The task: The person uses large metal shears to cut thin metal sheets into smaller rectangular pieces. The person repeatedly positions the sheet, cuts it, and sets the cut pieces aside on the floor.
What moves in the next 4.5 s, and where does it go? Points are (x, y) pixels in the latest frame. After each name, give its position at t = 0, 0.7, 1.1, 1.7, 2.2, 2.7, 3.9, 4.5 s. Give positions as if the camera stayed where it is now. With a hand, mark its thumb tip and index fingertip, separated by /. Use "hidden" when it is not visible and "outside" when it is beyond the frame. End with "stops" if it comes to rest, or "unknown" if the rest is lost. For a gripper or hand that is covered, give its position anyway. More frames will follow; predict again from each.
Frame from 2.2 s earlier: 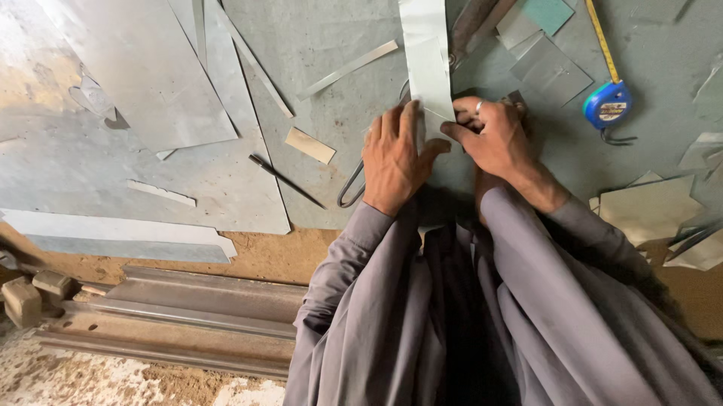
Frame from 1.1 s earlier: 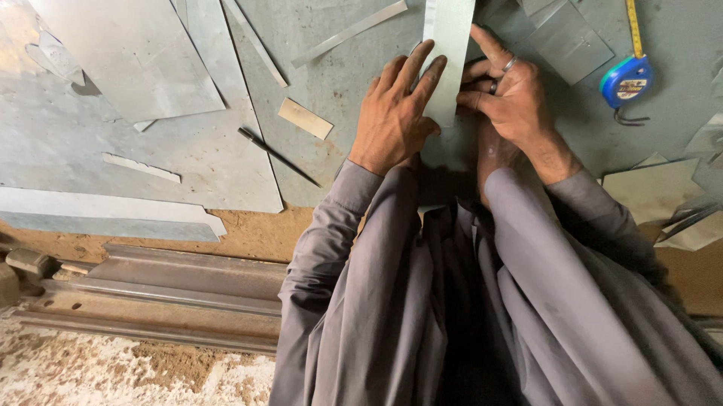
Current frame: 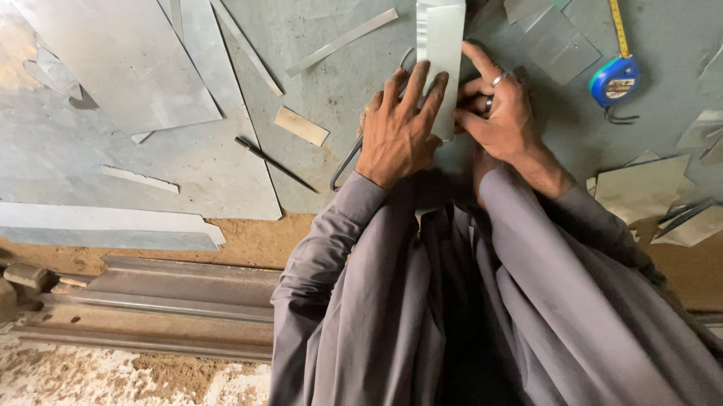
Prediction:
large metal shears: hidden hidden hidden (449, 32) (410, 93) (431, 80) (431, 75) (422, 78)
smooth rectangular metal strip: (442, 68) (446, 74) (445, 73) (532, 39) (541, 41) (531, 69) (527, 77) (539, 66)
metal strip with crinkled end: (429, 51) (433, 60) (432, 59) (512, 32) (514, 33) (493, 57) (486, 57) (519, 77)
left hand: (434, 144)/(444, 72) (434, 144)/(440, 76) (436, 144)/(440, 76) (357, 174)/(361, 151) (343, 209)/(347, 193) (348, 203)/(355, 175) (352, 187)/(341, 166) (356, 180)/(342, 176)
right hand: (453, 111)/(464, 40) (457, 112)/(470, 39) (446, 105)/(473, 52) (539, 68)/outside (562, 57)/outside (547, 75)/(532, 14) (546, 78)/(523, 22) (564, 71)/(529, 8)

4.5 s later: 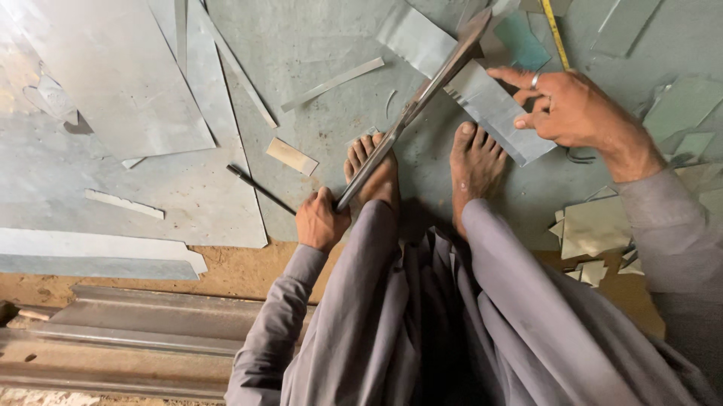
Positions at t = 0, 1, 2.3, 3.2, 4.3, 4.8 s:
large metal shears: (404, 118) (414, 114) (419, 113) stops
smooth rectangular metal strip: (502, 112) (503, 37) (506, 40) (508, 38) stops
metal strip with crinkled end: (486, 120) (482, 30) (484, 36) (485, 35) (492, 32) (491, 27)
left hand: (343, 206)/(330, 203) (346, 212)/(335, 190) (344, 217)/(340, 189) (346, 219)/(344, 189) (352, 226)/(345, 187) (364, 220)/(343, 190)
right hand: (522, 116)/(491, 66) (486, 53)/(557, 5) (485, 58)/(553, 9) (483, 60)/(550, 14) (489, 58)/(560, 11) (483, 61)/(557, 7)

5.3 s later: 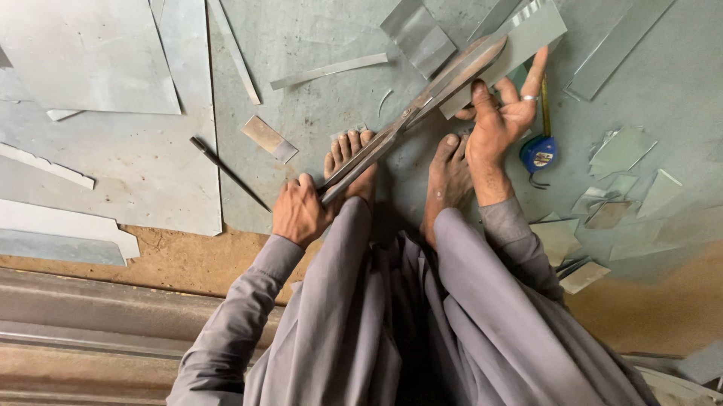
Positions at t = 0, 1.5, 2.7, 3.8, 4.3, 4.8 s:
large metal shears: (407, 115) (398, 119) (405, 61) (392, 54) stops
smooth rectangular metal strip: (505, 61) (451, 92) (456, 112) (404, 128) (292, 101) (300, 102)
metal strip with crinkled end: (494, 50) (447, 86) (448, 111) (404, 129) (292, 81) (292, 71)
blue tape measure: (539, 153) (539, 153) (539, 153) (539, 153) (529, 176) (572, 138)
left hand: (337, 196)/(306, 193) (332, 196)/(308, 196) (368, 156)/(344, 138) (394, 140)/(385, 139) (292, 111)/(284, 108) (300, 112)/(292, 109)
right hand: (477, 84)/(544, 52) (429, 113)/(488, 75) (452, 141)/(472, 114) (444, 154)/(451, 126) (506, 172)/(527, 163) (560, 126)/(583, 126)

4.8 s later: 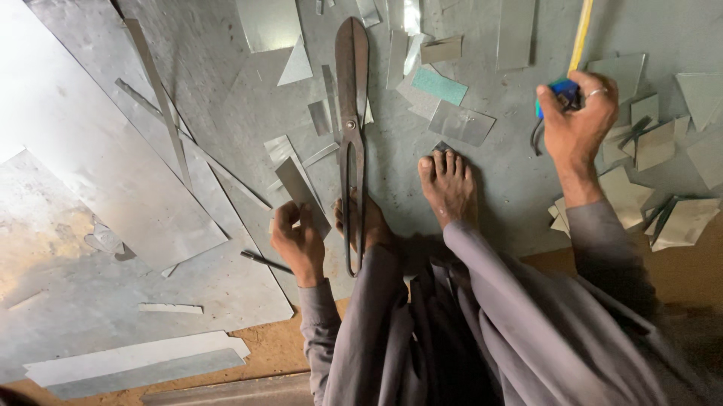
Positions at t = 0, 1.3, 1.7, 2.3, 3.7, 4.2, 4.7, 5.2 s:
smooth rectangular metal strip: (303, 198) (451, 124) (429, 151) (459, 136) (280, 166) (162, 217) (281, 192) (308, 185)
large notched metal sheet: (96, 141) (137, 248) (121, 248) (162, 197) (130, 175) stops
long wide metal sheet: hidden hidden hidden hidden outside outside outside (319, 97)
left hand: (305, 206)/(300, 206) (206, 217)/(205, 222) (156, 246)/(170, 250) (392, 243)/(402, 244) (275, 170)/(278, 178) (204, 184)/(209, 183) (278, 197)/(282, 201) (309, 193)/(305, 189)
right hand: (544, 92)/(568, 80) (454, 143)/(457, 132) (437, 166)/(437, 150) (463, 158)/(462, 145) outside outside (436, 110)/(416, 75) (390, 114)/(395, 79)

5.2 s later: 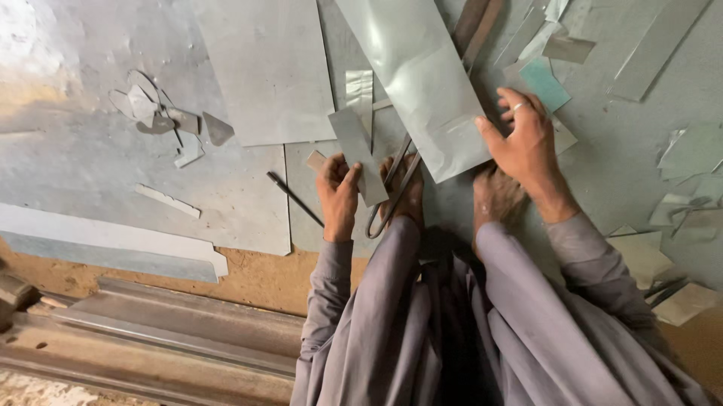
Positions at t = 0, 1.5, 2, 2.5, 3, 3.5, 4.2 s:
long wide metal sheet: (416, 73) (419, 93) (419, 97) (429, 99) (428, 103) stops
left hand: (357, 164)/(352, 158) (450, 169)/(447, 115) (449, 170)/(436, 124) stops
right hand: (480, 121)/(501, 89) (465, 139)/(461, 95) (466, 137)/(462, 95) (445, 136)/(456, 110) (436, 134)/(449, 110) stops

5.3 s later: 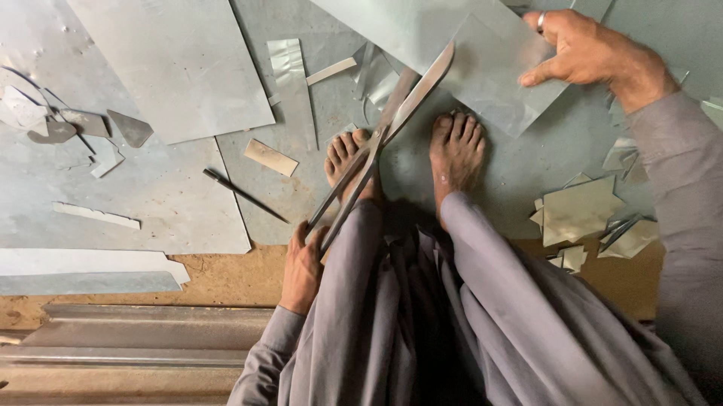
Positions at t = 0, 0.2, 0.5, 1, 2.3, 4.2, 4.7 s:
large metal shears: (381, 133) (399, 114) (399, 110) (404, 106) (415, 95) stops
smooth rectangular metal strip: hidden hidden hidden hidden hidden (277, 95) (289, 105)
long wide metal sheet: (458, 39) (448, 45) (447, 51) (444, 48) (443, 31) hidden (431, 40)
wide rectangular metal piece: hidden hidden hidden hidden (501, 80) hidden (435, 108)
left hand: (318, 254)/(323, 225) (331, 240)/(333, 213) (333, 241)/(333, 213) (324, 239)/(326, 200) (345, 202)/(326, 203) (319, 121)/(287, 102) (426, 157)/(413, 98)
right hand: (520, 82)/(543, 50) (519, 91)/(526, 51) (517, 95)/(531, 59) (519, 94)/(549, 63) (524, 94)/(535, 32) unknown

